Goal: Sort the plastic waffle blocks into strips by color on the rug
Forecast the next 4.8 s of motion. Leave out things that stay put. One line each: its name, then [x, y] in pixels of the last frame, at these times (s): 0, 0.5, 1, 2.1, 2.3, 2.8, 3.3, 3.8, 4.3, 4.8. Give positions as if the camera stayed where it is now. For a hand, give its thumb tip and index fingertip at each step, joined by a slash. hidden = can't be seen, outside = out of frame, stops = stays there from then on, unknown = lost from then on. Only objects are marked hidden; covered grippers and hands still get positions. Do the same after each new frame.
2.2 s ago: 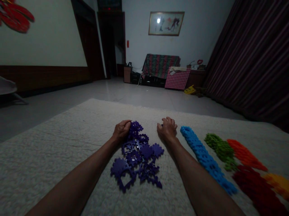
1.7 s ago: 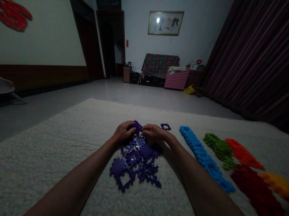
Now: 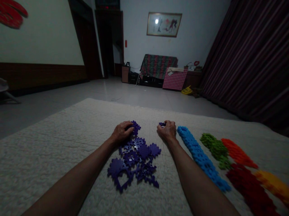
purple window waffle block: hidden [136, 133] [139, 133] [150, 132] [151, 132] [155, 124] [164, 122] [163, 125] stops
purple cutout waffle block: hidden hidden hidden [140, 128] [140, 128] [140, 128] [140, 128] [140, 128] [144, 130] [146, 126]
left hand: [133, 128]/[135, 125] [132, 126]/[134, 123] [140, 132]/[139, 128] [138, 130]/[138, 129] [138, 131]/[138, 129] [138, 131]/[138, 129] [138, 131]/[138, 129] [137, 129]/[139, 130] [138, 131]/[140, 133] [138, 131]/[142, 132]
right hand: [160, 126]/[164, 122] [145, 135]/[143, 128] [139, 138]/[139, 132] [151, 136]/[149, 129] [150, 134]/[150, 125] [153, 127]/[155, 122] [161, 124]/[164, 121] [156, 125]/[154, 120] [145, 133]/[143, 129] [150, 124]/[150, 130]

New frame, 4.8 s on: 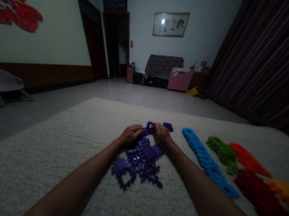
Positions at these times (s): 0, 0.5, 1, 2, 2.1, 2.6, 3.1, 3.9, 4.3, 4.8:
purple cutout waffle block: [150, 126] [149, 128] [156, 131] [168, 123] [168, 123] [168, 126] stops
solid purple waffle block: [150, 153] [150, 153] [150, 153] [150, 153] [150, 153] [150, 153] [149, 153] [150, 153] [155, 149] [168, 144]
left hand: [142, 131]/[145, 132] [143, 131]/[144, 135] [142, 131]/[144, 135] [139, 126]/[140, 127] [139, 127]/[141, 127] [138, 126]/[140, 127] [133, 135]/[137, 132] stops
right hand: [155, 124]/[154, 130] [154, 125]/[151, 126] [161, 128]/[156, 129] [165, 124]/[169, 121] [166, 123]/[169, 121] [165, 148]/[163, 144] [153, 156]/[151, 147] [155, 153]/[155, 152] [161, 146]/[160, 148] [172, 144]/[174, 139]

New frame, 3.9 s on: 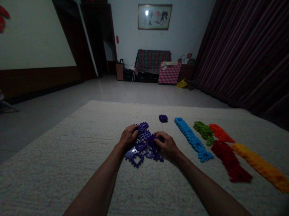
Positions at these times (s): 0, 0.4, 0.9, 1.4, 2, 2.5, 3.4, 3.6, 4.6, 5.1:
solid purple waffle block: [152, 140] [156, 136] [164, 132] [164, 130] [165, 131] [164, 132] [162, 116] stops
purple window waffle block: hidden hidden hidden hidden hidden hidden [145, 126] [145, 126] [161, 122] [165, 119]
left hand: [137, 131]/[139, 127] [137, 130]/[139, 127] [137, 130]/[139, 126] [135, 129]/[136, 124] [134, 122]/[134, 120] [133, 121]/[134, 120] [133, 122]/[135, 121] [136, 123]/[138, 122] [143, 125]/[145, 124] [143, 125]/[145, 124]
right hand: [156, 139]/[155, 139] [160, 133]/[159, 136] [167, 131]/[169, 128] [163, 134]/[165, 129] [164, 133]/[166, 128] [162, 133]/[163, 128] [160, 118]/[161, 115] [154, 128]/[152, 124] [160, 124]/[161, 118] [166, 123]/[164, 115]

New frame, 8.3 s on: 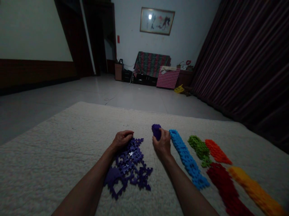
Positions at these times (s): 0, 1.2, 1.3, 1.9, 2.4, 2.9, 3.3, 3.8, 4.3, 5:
purple square frame waffle block: hidden hidden hidden hidden [137, 151] [146, 141] [156, 134] stops
right hand: [155, 135]/[159, 128] [142, 143]/[140, 139] [140, 145]/[138, 140] [135, 163]/[130, 150] [136, 156]/[134, 153] [150, 145]/[144, 138] [159, 140]/[155, 128] [162, 142]/[158, 130] [162, 142]/[159, 130] [146, 156]/[144, 153]

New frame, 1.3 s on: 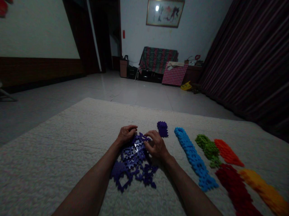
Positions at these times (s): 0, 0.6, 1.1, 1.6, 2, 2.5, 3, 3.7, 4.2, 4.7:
purple square frame waffle block: hidden hidden [142, 147] [151, 138] [162, 131] [164, 134] [163, 134] [163, 133] [163, 133] hidden
purple window waffle block: hidden hidden hidden [150, 155] [150, 155] [150, 155] [150, 155] [151, 156] [159, 146] [159, 142]
right hand: [145, 142]/[143, 136] [140, 159]/[136, 146] [141, 153]/[139, 149] [155, 142]/[150, 135] [165, 138]/[161, 125] [168, 140]/[164, 127] [168, 140]/[165, 128] [151, 153]/[150, 150] [161, 142]/[160, 139] [156, 143]/[158, 136]

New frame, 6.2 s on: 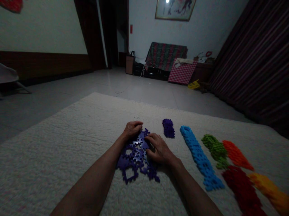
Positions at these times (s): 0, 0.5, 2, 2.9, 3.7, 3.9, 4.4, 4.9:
solid purple waffle block: [146, 145] [146, 142] [171, 135] stops
purple square frame waffle block: [149, 157] [149, 157] [149, 157] [149, 157] [148, 156] [151, 150] [153, 147] [158, 159]
left hand: [141, 126]/[143, 124] [143, 134]/[147, 130] [142, 133]/[146, 130] [139, 126]/[141, 124] [132, 145]/[136, 140] [135, 139]/[137, 134] [135, 131]/[138, 129] [135, 131]/[138, 129]
right hand: [149, 150]/[143, 139] [149, 148]/[146, 140] [168, 134]/[173, 129] [171, 135]/[170, 131] [149, 168]/[149, 153] [149, 155]/[149, 145] [158, 139]/[154, 138] [155, 143]/[154, 139]

